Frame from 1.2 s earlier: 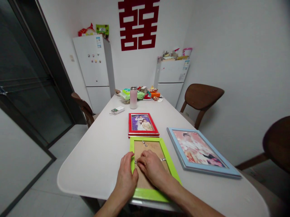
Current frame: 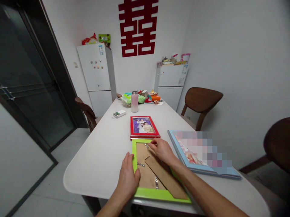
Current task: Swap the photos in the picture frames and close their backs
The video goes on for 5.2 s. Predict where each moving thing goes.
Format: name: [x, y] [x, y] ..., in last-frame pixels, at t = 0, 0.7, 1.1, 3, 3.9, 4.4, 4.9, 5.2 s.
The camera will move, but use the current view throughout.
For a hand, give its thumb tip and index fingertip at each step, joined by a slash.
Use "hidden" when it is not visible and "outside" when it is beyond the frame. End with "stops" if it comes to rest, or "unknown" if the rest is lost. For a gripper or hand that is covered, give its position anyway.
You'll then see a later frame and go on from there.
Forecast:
green picture frame: [155, 167] [162, 159] [177, 160] [199, 149] stops
larger red picture frame: [144, 127] [144, 127] [144, 127] [148, 130] [155, 172] [150, 170] [153, 170] [153, 170]
larger brown backing board: hidden hidden hidden hidden [155, 171] [150, 169] [153, 169] [153, 169]
left hand: [136, 170]/[135, 155] [145, 166]/[144, 155] [174, 167]/[161, 143] [155, 143]/[154, 141] [140, 162]/[137, 147] [135, 163]/[131, 148] [136, 167]/[133, 148] [135, 166]/[131, 149]

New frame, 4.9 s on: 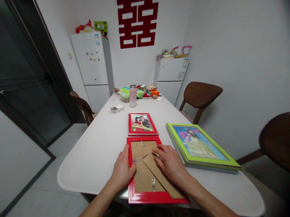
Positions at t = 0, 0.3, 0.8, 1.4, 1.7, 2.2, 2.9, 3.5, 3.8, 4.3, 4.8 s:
larger brown backing board: [150, 165] [150, 165] [149, 165] [150, 165] [148, 164] [123, 162] [103, 162] stops
purple wedding photo with cream backing sheet: hidden hidden hidden hidden hidden [153, 165] [155, 164] [127, 156] [125, 162] [125, 163] [121, 150]
left hand: [133, 163]/[130, 144] [132, 162]/[129, 145] [132, 163]/[129, 145] [133, 161]/[130, 144] [134, 160]/[129, 144] [115, 151]/[116, 152] [130, 163]/[125, 148] [124, 165]/[121, 145] [111, 171]/[109, 155] [113, 175]/[113, 159] [122, 164]/[123, 148]
right hand: [155, 156]/[151, 152] [135, 159]/[134, 160] [143, 144]/[141, 143] [151, 178]/[147, 166] [155, 171]/[150, 159] [156, 159]/[153, 149] [170, 157]/[169, 142] [165, 155]/[164, 142] [165, 156]/[163, 147] [150, 157]/[150, 146] [131, 148]/[128, 141]

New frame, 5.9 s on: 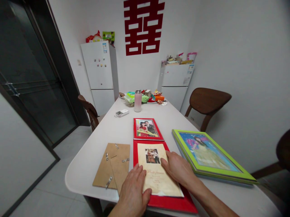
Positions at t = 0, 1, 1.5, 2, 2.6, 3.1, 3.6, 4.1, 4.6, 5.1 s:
larger red picture frame: [159, 172] [159, 172] [159, 172] [155, 167] [157, 167] [156, 167] [156, 168] [156, 168] [157, 168] [185, 156]
larger brown backing board: [114, 165] [121, 163] [157, 168] [155, 166] [156, 166] [156, 166] [155, 167] [155, 167] [157, 167] [181, 155]
left hand: [148, 191]/[146, 172] [117, 191]/[116, 167] [160, 198]/[154, 172] [153, 189]/[152, 173] [158, 207]/[150, 175] [157, 208]/[150, 180] [159, 210]/[150, 182] [158, 210]/[148, 191] [159, 204]/[154, 188] [188, 195]/[170, 168]
right hand: [164, 158]/[164, 156] [137, 184]/[128, 164] [176, 189]/[167, 172] [169, 175]/[164, 165] [167, 175]/[162, 165] [161, 195]/[152, 183] [147, 164]/[140, 163] [149, 145]/[149, 147] [167, 145]/[164, 143] [177, 160]/[171, 157]

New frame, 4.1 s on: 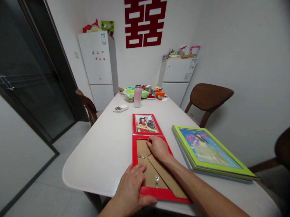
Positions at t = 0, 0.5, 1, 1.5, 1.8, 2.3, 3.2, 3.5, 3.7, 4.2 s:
larger red picture frame: [155, 165] [157, 164] [186, 153] [212, 140] [207, 141] [208, 144] stops
smaller red picture frame: [146, 124] [146, 124] [146, 124] [146, 124] [146, 124] [147, 125] [158, 171] [155, 150] [136, 146] [143, 152]
larger brown backing board: [154, 163] [156, 163] [180, 152] hidden hidden hidden hidden hidden hidden hidden
photo of couple in red dress and dark suit: [146, 124] [146, 124] [146, 124] [146, 124] [146, 124] [147, 125] [158, 170] [153, 148] hidden hidden
left hand: [157, 206]/[147, 187] [158, 200]/[153, 184] [191, 195]/[171, 166] [201, 158]/[199, 144] [200, 159]/[198, 147] [152, 142]/[151, 135] [164, 208]/[168, 198] [152, 179]/[150, 160] [140, 167]/[122, 144] [133, 177]/[127, 156]
right hand: [149, 141]/[149, 143] [167, 141]/[164, 139] [178, 157]/[172, 153] [226, 138]/[223, 132] [222, 140]/[217, 135] [176, 153]/[170, 142] unknown

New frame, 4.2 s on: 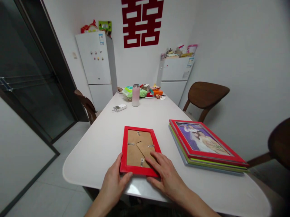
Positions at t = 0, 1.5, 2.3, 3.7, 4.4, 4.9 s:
smaller red picture frame: [140, 149] [143, 151] [144, 151] [145, 151] [145, 150] [147, 150]
smaller brown backing board: [140, 148] [142, 150] [143, 150] [144, 150] [108, 147] [106, 149]
left hand: [130, 171]/[125, 152] [138, 179]/[135, 158] [139, 179]/[135, 160] [138, 169]/[134, 150] [101, 147]/[103, 143] [125, 148]/[122, 137]
right hand: [150, 177]/[146, 159] [136, 154]/[133, 152] [140, 136]/[138, 134] [151, 155]/[148, 146] [159, 150]/[159, 142] [162, 146]/[163, 135]

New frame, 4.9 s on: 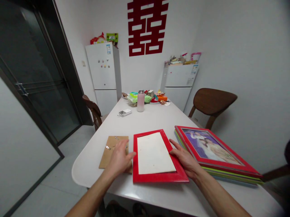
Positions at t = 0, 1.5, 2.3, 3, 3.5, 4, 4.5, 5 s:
smaller brown backing board: [114, 152] [114, 152] [114, 152] [114, 152] [114, 152] [114, 153] [115, 154] [149, 151]
photo of couple in red dress and dark suit: [154, 154] [135, 151] [144, 145] [157, 153] [155, 153] stops
left hand: [133, 153]/[129, 141] [127, 160]/[128, 150] [137, 144]/[138, 138] [146, 165]/[145, 150] [151, 167]/[150, 158] [132, 168]/[129, 152] [113, 169]/[110, 154] [150, 172]/[144, 150]
right hand: [169, 152]/[169, 141] [146, 150]/[143, 147] [153, 144]/[151, 141] [162, 144]/[163, 140] [159, 144]/[163, 141] [153, 149]/[153, 146] [122, 164]/[120, 151] [162, 162]/[157, 153]

